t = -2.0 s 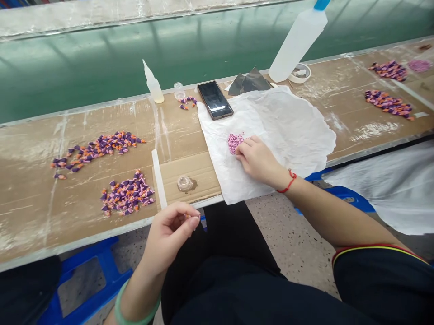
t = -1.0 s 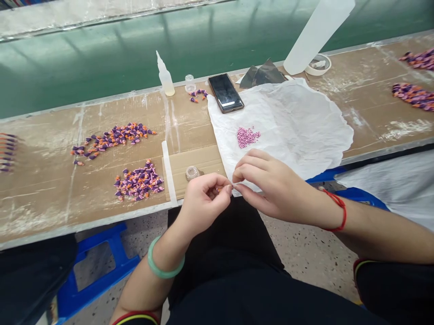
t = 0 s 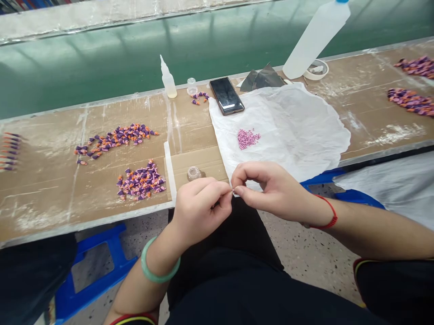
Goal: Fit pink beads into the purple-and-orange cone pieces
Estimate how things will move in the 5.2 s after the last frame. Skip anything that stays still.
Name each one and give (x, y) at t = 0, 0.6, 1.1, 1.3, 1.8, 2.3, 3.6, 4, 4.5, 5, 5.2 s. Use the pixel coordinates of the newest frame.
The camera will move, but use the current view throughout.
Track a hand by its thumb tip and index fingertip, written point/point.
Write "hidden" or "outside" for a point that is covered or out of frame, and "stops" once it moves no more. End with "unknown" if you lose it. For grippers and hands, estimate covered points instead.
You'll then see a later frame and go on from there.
purple-and-orange cone piece: (206, 196) (190, 197) (185, 195) (179, 191) (181, 197) (186, 199) (174, 185) (132, 143) hidden hidden hidden
tiny pink bead: (233, 190) hidden hidden hidden (189, 194) hidden hidden hidden hidden hidden hidden
left hand: (226, 189)/(231, 200) (194, 196)/(193, 199) (193, 196)/(190, 196) (184, 193)/(180, 191) (186, 203)/(180, 198) (189, 206)/(186, 202) (173, 185)/(175, 184) (133, 146)/(132, 145) (137, 147)/(140, 144) (180, 184)/(179, 186) (187, 192)/(186, 191)
right hand: (237, 189)/(241, 196) (206, 171)/(212, 176) (197, 171)/(203, 173) (191, 176)/(197, 179) (191, 193)/(194, 198) (192, 198)/(197, 204) (213, 158)/(216, 166) (221, 149)/(223, 157) (242, 137)/(240, 145) (256, 149)/(253, 151) (250, 148)/(248, 150)

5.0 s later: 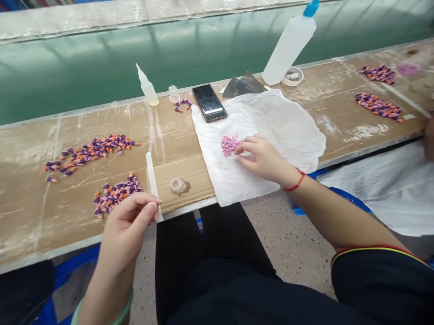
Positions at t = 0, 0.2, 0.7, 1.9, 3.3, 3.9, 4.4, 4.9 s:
purple-and-orange cone piece: hidden (167, 211) (177, 219) (211, 220) (200, 213) (183, 215) (177, 215) (172, 214)
tiny pink bead: hidden hidden hidden hidden (203, 198) (200, 205) (195, 209) (185, 210)
left hand: (159, 202)/(158, 203) (166, 210)/(166, 208) (174, 215)/(176, 219) (215, 203)/(218, 195) (204, 199)/(201, 209) (193, 205)/(195, 219) (188, 208)/(192, 219) (179, 216)/(176, 216)
right hand: (240, 156)/(237, 159) (234, 155)/(233, 157) (233, 158)/(234, 161) (215, 190)/(212, 201) (207, 193)/(211, 204) (203, 199)/(204, 208) (200, 207)/(201, 216) (184, 181)/(191, 185)

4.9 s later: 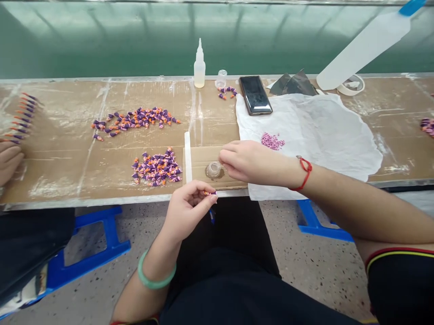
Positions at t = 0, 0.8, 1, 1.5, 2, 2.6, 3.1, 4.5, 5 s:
purple-and-orange cone piece: (211, 192) (207, 186) (209, 189) (217, 195) (218, 193) (219, 186) (180, 169) hidden hidden
purple-and-orange cone piece: hidden hidden hidden hidden hidden hidden hidden (197, 161) (212, 191)
tiny pink bead: (241, 189) (224, 186) (220, 185) hidden hidden hidden hidden hidden hidden
left hand: (219, 196)/(215, 195) (213, 189)/(203, 188) (217, 196)/(205, 194) (226, 203)/(214, 199) (229, 200)/(214, 196) (227, 189)/(213, 189) (183, 172)/(183, 174) (207, 162)/(193, 164) (216, 190)/(211, 191)
right hand: (224, 164)/(230, 170) (215, 177)/(223, 183) (218, 185)/(226, 191) (228, 190)/(232, 199) (229, 189)/(234, 201) (230, 182)/(231, 195) (246, 167)/(241, 179) (279, 152)/(278, 155) (273, 154)/(270, 157)

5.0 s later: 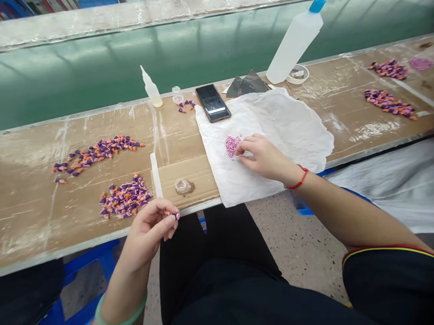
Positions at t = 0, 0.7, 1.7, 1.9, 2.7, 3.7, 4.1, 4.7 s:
purple-and-orange cone piece: (174, 215) (202, 211) (207, 197) (207, 198) hidden (176, 209) (172, 207) (167, 204)
tiny pink bead: hidden hidden (220, 194) (220, 195) (219, 202) hidden hidden (177, 198)
left hand: (176, 214)/(175, 214) (206, 205)/(204, 215) (217, 196)/(217, 204) (219, 195)/(219, 203) (213, 200)/(217, 212) (184, 209)/(183, 209) (178, 209)/(174, 205) (170, 209)/(168, 203)
right hand: (239, 157)/(236, 161) (233, 162)/(233, 169) (224, 191)/(227, 200) (223, 192)/(226, 201) (222, 199)/(226, 207) (183, 179)/(190, 184) (182, 181)/(189, 184) (180, 194)/(191, 195)

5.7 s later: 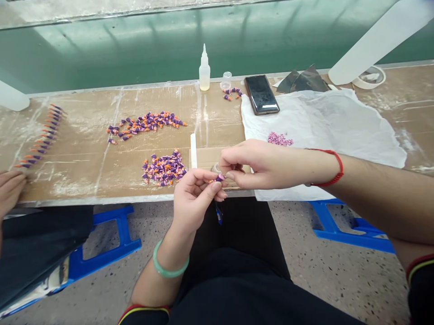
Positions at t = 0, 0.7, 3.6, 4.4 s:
purple-and-orange cone piece: hidden hidden (154, 126) (219, 187)
left hand: (224, 182)/(217, 180) (225, 181)/(220, 179) (159, 133)/(156, 130) (219, 185)/(215, 188)
right hand: (226, 176)/(240, 178) (226, 175)/(235, 182) (340, 155)/(354, 154) (278, 155)/(275, 159)

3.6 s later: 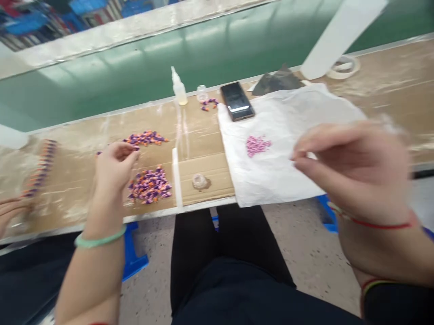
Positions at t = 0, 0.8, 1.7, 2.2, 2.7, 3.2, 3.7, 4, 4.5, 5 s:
purple-and-orange cone piece: (136, 149) (196, 202) (237, 193) (235, 201) (233, 205) (216, 203) (205, 204) (199, 204) (191, 204) (188, 201)
tiny pink bead: hidden hidden hidden hidden hidden (233, 199) (224, 205) (213, 196) (204, 197) (194, 198)
left hand: (141, 154)/(139, 152) (194, 200)/(194, 202) (238, 188)/(240, 194) (236, 198)/(235, 206) (240, 198)/(232, 205) (225, 200)/(223, 211) (218, 202)/(219, 216) (200, 197)/(203, 203) (196, 205)/(195, 207) (195, 203)/(191, 204)
right hand: (292, 163)/(303, 160) (259, 159)/(257, 163) (249, 180)/(252, 192) (240, 192)/(240, 205) (238, 197)/(237, 209) (237, 195)/(239, 204) (229, 202)/(230, 209) (217, 193)/(221, 202) (204, 178)/(210, 179) (202, 178)/(208, 182)

